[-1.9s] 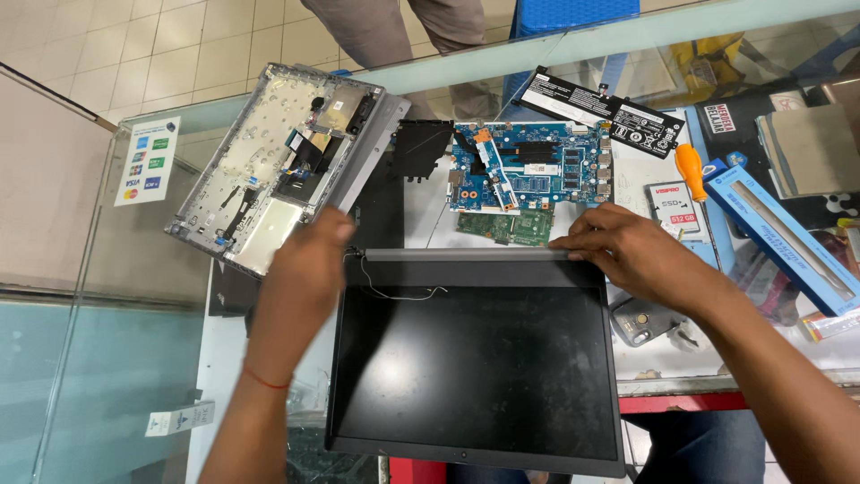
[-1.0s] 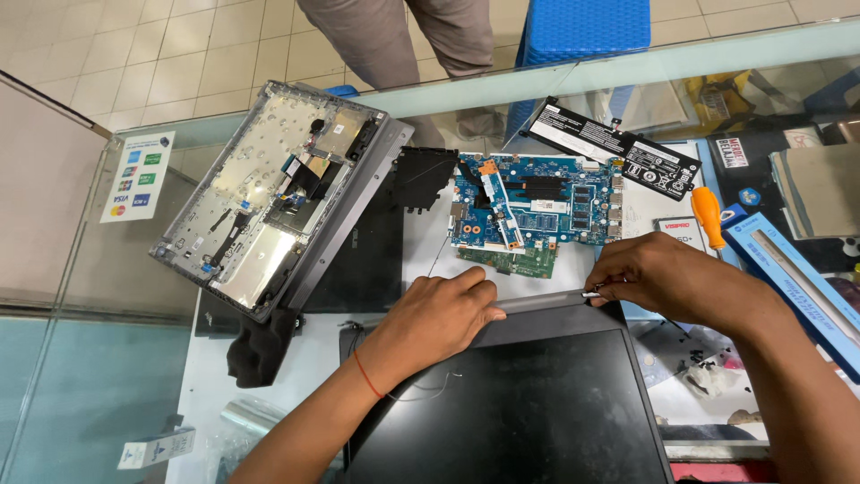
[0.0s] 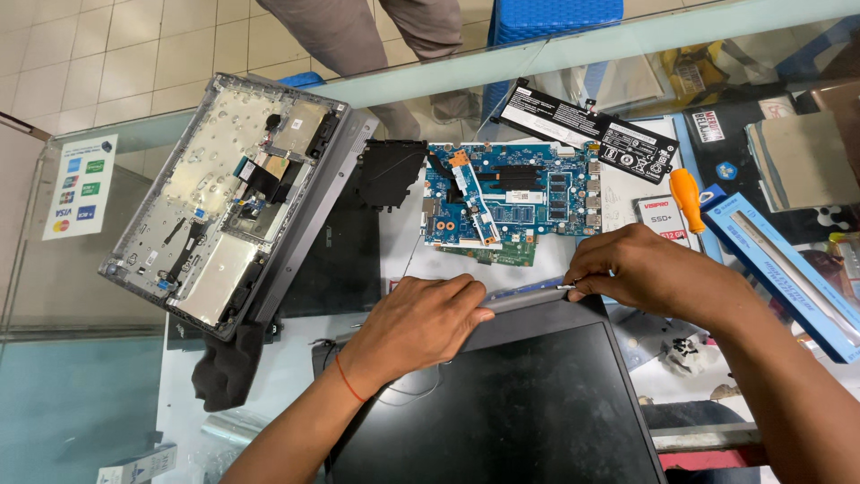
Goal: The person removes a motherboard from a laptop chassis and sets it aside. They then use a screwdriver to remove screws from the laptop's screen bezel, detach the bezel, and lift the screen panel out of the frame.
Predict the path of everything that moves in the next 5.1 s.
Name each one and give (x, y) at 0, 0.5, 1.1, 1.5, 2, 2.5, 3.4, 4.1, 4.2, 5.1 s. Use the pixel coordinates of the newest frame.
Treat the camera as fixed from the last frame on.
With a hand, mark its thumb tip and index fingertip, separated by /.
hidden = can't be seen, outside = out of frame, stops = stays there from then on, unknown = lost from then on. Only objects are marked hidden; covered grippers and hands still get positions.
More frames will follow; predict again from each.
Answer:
laptop screen assembly with dark bezel: (490, 410) (485, 411) (478, 415) (480, 415) (482, 418) (481, 427) (471, 420) (474, 429) (472, 432) (476, 445)
long gray hinge cover strip: (481, 305) (476, 318) (469, 318) (469, 317) (469, 318) (466, 317) (440, 301) (446, 310) (443, 315) (484, 328)
left hand: (490, 315)/(466, 308) (505, 320)/(482, 316) (500, 322)/(471, 317) (500, 322)/(478, 315) (501, 322)/(471, 316) (503, 319)/(474, 313) (483, 295)/(485, 285) (476, 326)/(449, 304) (438, 349)/(405, 322) (442, 347)/(426, 334)
right hand: (571, 296)/(573, 290) (569, 297)/(572, 305) (558, 296)/(555, 301) (559, 296)/(557, 299) (560, 300)/(552, 298) (560, 293)/(566, 298) (505, 288)/(508, 285) (525, 300)/(515, 271) (523, 304)/(524, 284) (566, 320)/(563, 307)

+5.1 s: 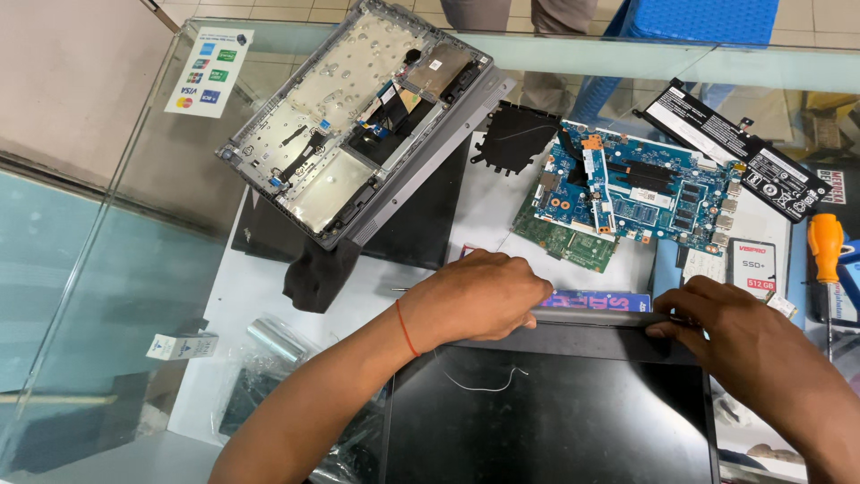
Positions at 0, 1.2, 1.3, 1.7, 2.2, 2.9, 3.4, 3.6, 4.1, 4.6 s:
laptop screen assembly with dark bezel: (551, 419) (557, 430) (557, 430) (554, 436) (555, 446) (555, 447) (556, 445) (556, 443) (554, 445) (555, 436)
long gray hinge cover strip: (571, 316) (531, 239) (527, 239) stops
small neon green screwdriver: hidden hidden hidden hidden (497, 251) (477, 238) stops
left hand: (527, 321)/(514, 304) (476, 229)/(477, 208) (481, 217)/(487, 183) (469, 186)/(477, 162) (501, 262)/(513, 240) (498, 352)/(492, 320) (500, 348)/(516, 322) (502, 343)/(517, 322) (507, 351)/(512, 318) outside
right hand: (660, 332)/(655, 319) (628, 281)/(625, 251) (609, 302)/(610, 270) (555, 366)/(554, 326) (542, 358)/(550, 325) (540, 358)/(544, 330) (537, 363)/(531, 323) (538, 362)/(532, 322) (539, 360)/(539, 329) (547, 348)/(543, 319)

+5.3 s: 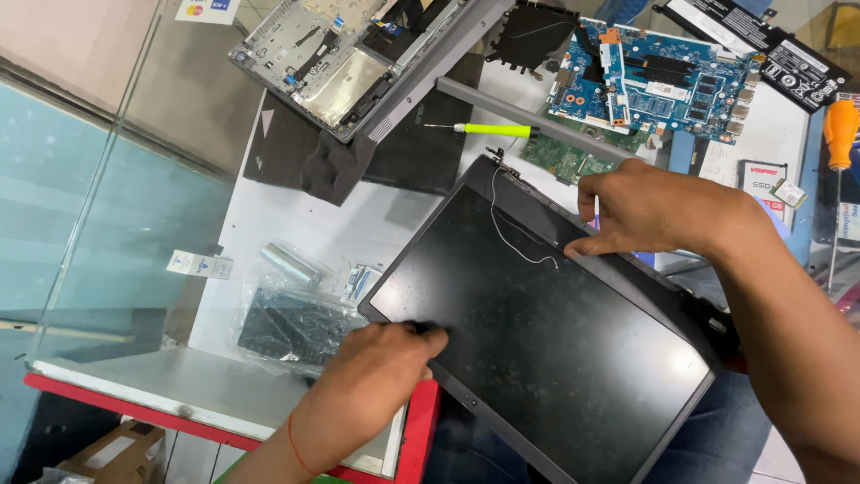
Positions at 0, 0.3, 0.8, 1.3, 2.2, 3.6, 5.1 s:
laptop screen assembly with dark bezel: (544, 329) (551, 342) (487, 357) (505, 325) (507, 291) (506, 295) (524, 306)
left hand: (408, 363)/(422, 360) (409, 312)/(385, 296) (427, 238)/(431, 199) (497, 187)/(526, 166) (548, 201)/(545, 193) (541, 198)/(538, 203) (528, 183)/(501, 199)
right hand: (567, 255)/(594, 227) (577, 276)/(641, 276) (577, 353)/(633, 394) (567, 240)/(564, 239) (588, 208)/(590, 192) (566, 211)/(578, 201) (548, 213)/(561, 199)

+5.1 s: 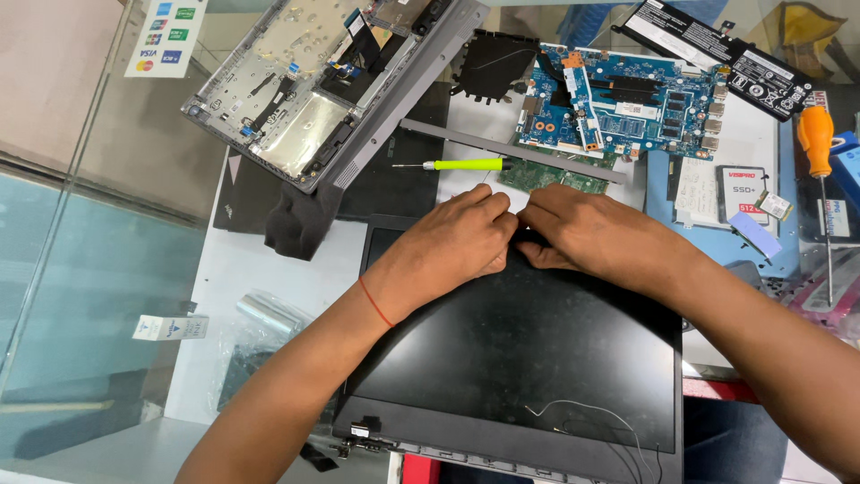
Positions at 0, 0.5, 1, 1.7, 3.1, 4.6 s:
laptop screen assembly with dark bezel: (513, 352) (527, 342) (529, 339) (528, 339) (533, 345) (533, 350)
left hand: (504, 220)/(477, 237) (497, 234)/(490, 244) (506, 237)/(484, 243) (514, 244)/(493, 242) (509, 259)/(495, 235) (505, 257)/(489, 235)
right hand: (529, 248)/(540, 231) (533, 250)/(538, 234) (521, 243)/(537, 234) (525, 246)/(539, 232) (519, 252)/(532, 235) (514, 256)/(529, 238)

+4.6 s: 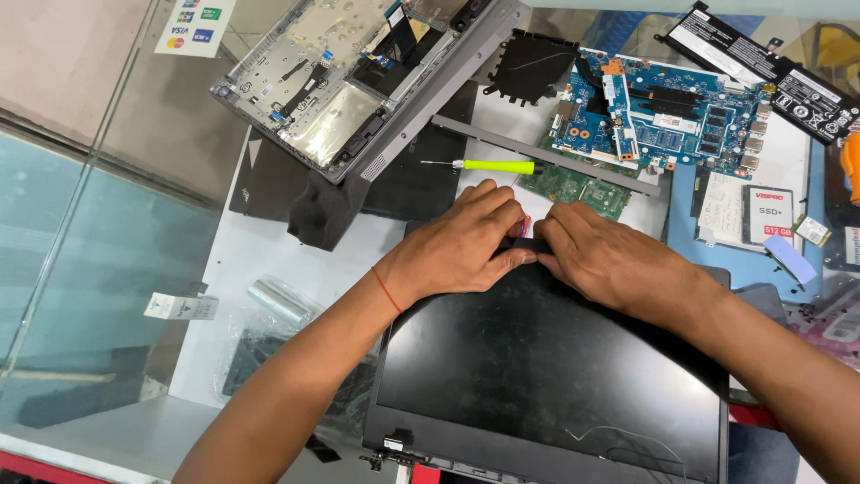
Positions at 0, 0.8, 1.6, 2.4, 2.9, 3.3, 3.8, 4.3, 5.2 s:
laptop screen assembly with dark bezel: (554, 356) (557, 355) (557, 356) (552, 357) (549, 359) (553, 361) (555, 362) (553, 361) (573, 374)
left hand: (533, 260)/(517, 236) (523, 254)/(512, 249) (518, 251)/(514, 238) (514, 227)/(508, 233) (514, 227)/(504, 234) (521, 251)/(510, 243) (509, 250)/(494, 236) (511, 246)/(502, 240) (510, 246)/(502, 238)
right hand: (540, 260)/(556, 242) (547, 254)/(561, 240) (536, 257)/(550, 240) (532, 261)/(545, 243) (537, 263)/(551, 246) (534, 260)/(548, 242) (537, 259)/(549, 242) (529, 257)/(544, 239) (521, 258)/(538, 239)

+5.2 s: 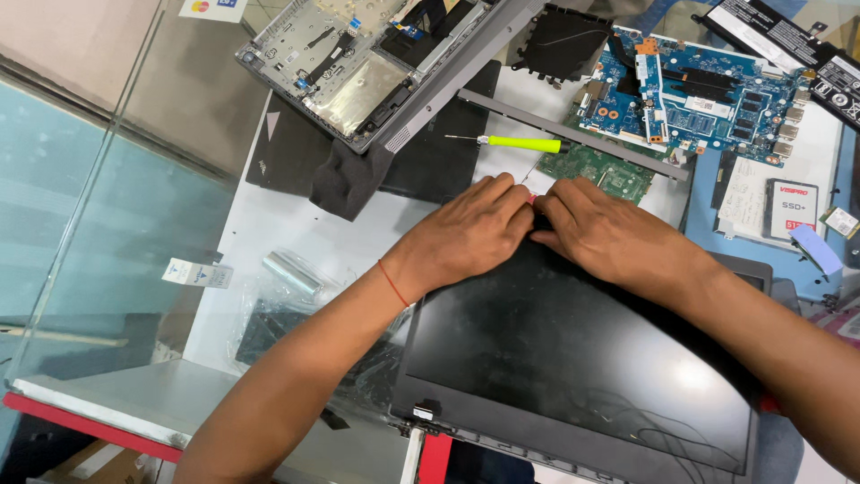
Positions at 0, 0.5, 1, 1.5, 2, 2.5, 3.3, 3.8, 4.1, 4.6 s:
laptop screen assembly with dark bezel: (585, 350) (589, 346) (593, 347) (592, 342) (594, 351) (595, 353) (588, 361) (589, 357) (592, 358) (598, 361)
left hand: (529, 220)/(520, 214) (526, 217)/(510, 211) (518, 230)/(509, 212) (509, 211)/(503, 212) (522, 228)/(503, 213) (516, 218)/(507, 215) (502, 221)/(489, 216) (493, 221)/(485, 220) (486, 217)/(486, 217) (493, 222)/(489, 210)
right hand: (538, 234)/(556, 217) (543, 235)/(560, 218) (531, 232)/(550, 213) (532, 222)/(548, 212) (532, 231)/(550, 213) (533, 229)/(552, 216) (508, 232)/(526, 216) (517, 228)/(525, 213) (523, 227)/(531, 213) (509, 239)/(524, 211)

